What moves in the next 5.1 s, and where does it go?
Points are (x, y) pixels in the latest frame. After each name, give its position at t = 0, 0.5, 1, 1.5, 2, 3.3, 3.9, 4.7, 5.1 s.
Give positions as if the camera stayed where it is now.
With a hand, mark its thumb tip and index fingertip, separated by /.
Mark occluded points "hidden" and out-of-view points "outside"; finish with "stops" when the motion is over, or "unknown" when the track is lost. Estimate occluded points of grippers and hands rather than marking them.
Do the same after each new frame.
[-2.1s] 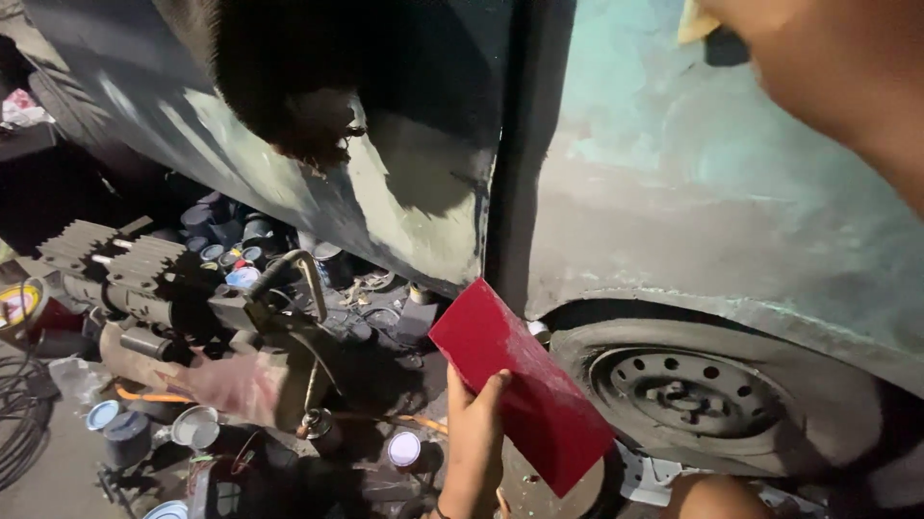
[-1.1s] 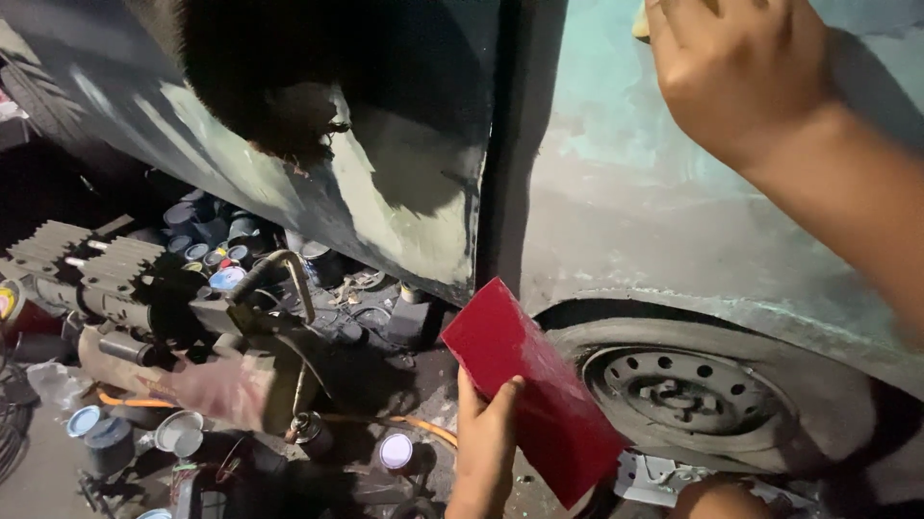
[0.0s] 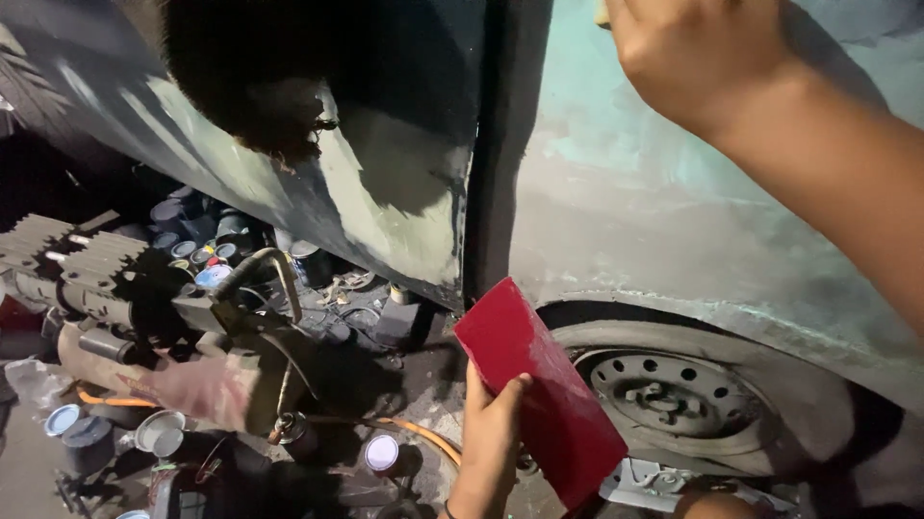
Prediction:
red rectangular putty board: (541, 394) (534, 384) (513, 372) (517, 373) (523, 365) (547, 363) (554, 362) (558, 355) (552, 349)
small yellow putty spreader: (596, 137) (581, 236) (567, 321) (588, 317) (571, 308) (554, 332) (581, 320) (599, 303) (583, 310)
left hand: (524, 380)/(502, 340) (515, 370)/(497, 333) (499, 364)/(477, 332) (505, 363)/(480, 337) (511, 357)/(484, 332) (528, 350)/(517, 333) (538, 349)/(520, 328) (550, 333)/(528, 325) (566, 320)/(532, 318)

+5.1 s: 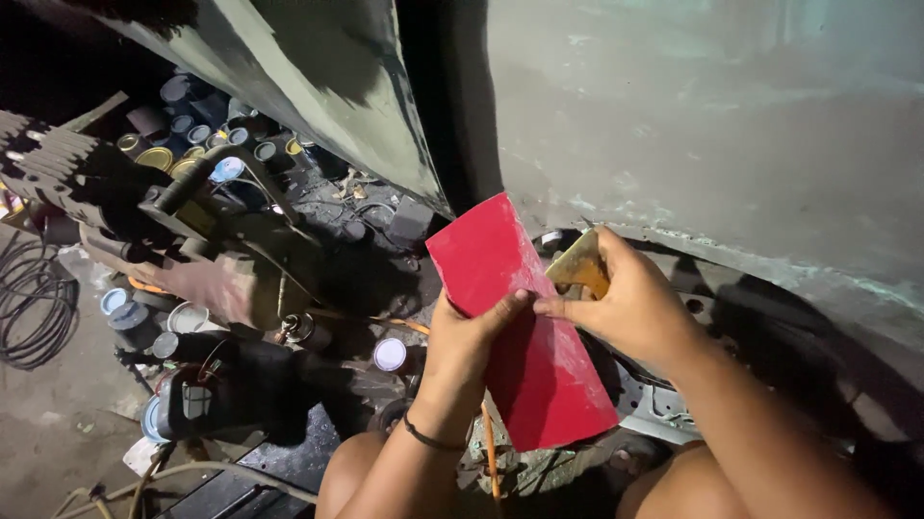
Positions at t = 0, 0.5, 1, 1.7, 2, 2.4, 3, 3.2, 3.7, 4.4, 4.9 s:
red rectangular putty board: (521, 323) (524, 328) (521, 327) (544, 332) (539, 320) (528, 327) (528, 332) (530, 346) (534, 357) (526, 364) (478, 313)
small yellow putty spreader: (580, 265) (592, 255) (569, 256) (598, 269) (552, 268) (583, 247) (576, 261) (589, 254) (594, 251) (611, 245) (618, 229)
left hand: (542, 288)/(506, 271) (515, 274)/(499, 268) (513, 272)/(498, 261) (509, 294)/(495, 281) (489, 286)/(488, 272) (471, 279)/(472, 267) (483, 273)/(478, 265) (500, 273)/(498, 259) (511, 282)/(516, 267) (515, 288)/(522, 270) (467, 283)/(455, 269)
right hand: (535, 311)/(568, 267) (561, 283)/(582, 248) (576, 257)/(554, 245) (562, 276)/(572, 221) (512, 328)/(534, 237) (545, 295)/(564, 217) (534, 299)/(549, 234) (548, 280)/(562, 224) (549, 276)/(578, 207) (574, 244)/(588, 200) (588, 240)/(595, 209)

